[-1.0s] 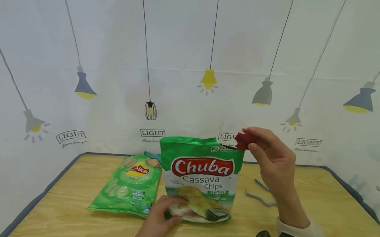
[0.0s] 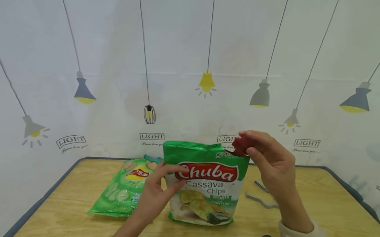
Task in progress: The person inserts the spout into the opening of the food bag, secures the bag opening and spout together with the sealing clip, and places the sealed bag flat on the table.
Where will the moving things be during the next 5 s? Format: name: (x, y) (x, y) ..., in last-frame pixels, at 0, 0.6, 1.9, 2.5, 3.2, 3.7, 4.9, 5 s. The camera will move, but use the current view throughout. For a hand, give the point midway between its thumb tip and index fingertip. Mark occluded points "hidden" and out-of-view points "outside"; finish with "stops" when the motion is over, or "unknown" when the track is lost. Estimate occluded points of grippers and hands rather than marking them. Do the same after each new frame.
red capped spout: (242, 145) (239, 150) (233, 161) stops
left hand: (187, 171) (186, 154) (184, 157) (183, 156) (211, 152) (222, 160) (219, 160) (218, 160)
right hand: (245, 141) (241, 145) (232, 164) (236, 163) (238, 163) (237, 163) (269, 192) (273, 197)

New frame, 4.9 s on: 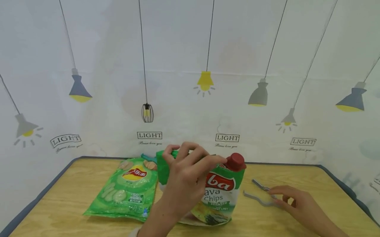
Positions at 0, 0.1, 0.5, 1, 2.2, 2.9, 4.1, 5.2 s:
gray sealing clip: (266, 196) (266, 196) (269, 197) (267, 195) (275, 175) hidden hidden hidden
right hand: (267, 191) (270, 196) (269, 199) (271, 198) (286, 175) (257, 171) (251, 168) (251, 168)

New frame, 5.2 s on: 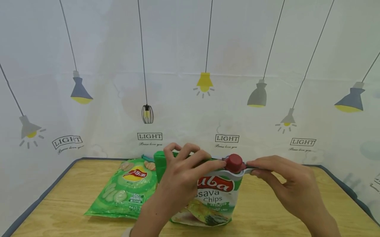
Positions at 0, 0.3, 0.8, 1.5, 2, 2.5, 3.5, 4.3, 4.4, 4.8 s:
gray sealing clip: (232, 172) (229, 172) (228, 172) (228, 172) (226, 172) (225, 173) (223, 169) stops
left hand: (214, 161) (212, 159) (211, 156) (212, 158) (211, 158) (211, 159) (209, 154) (207, 157) (207, 157) (208, 153)
right hand: (249, 167) (247, 167) (247, 168) (247, 171) (246, 175) (245, 178) (242, 174) stops

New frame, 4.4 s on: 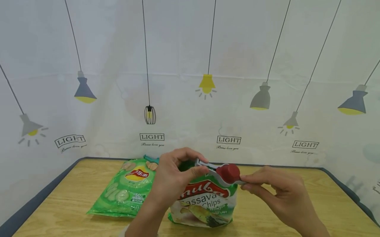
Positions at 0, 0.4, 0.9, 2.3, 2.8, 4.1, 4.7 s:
green and white Chuba cassava chips bag: (201, 194) (202, 193) (202, 190) (202, 187) (200, 181) (201, 189) hidden
red capped spout: (229, 173) (231, 170) (236, 164) (236, 155) (227, 140) (220, 145) hidden
gray sealing clip: (221, 176) (223, 175) (228, 170) (232, 160) (224, 146) (219, 150) hidden
left hand: (208, 162) (208, 159) (185, 152) (185, 206) (187, 204) (185, 199) unknown
right hand: (242, 182) (244, 180) (248, 174) (246, 190) (222, 203) (222, 208) unknown

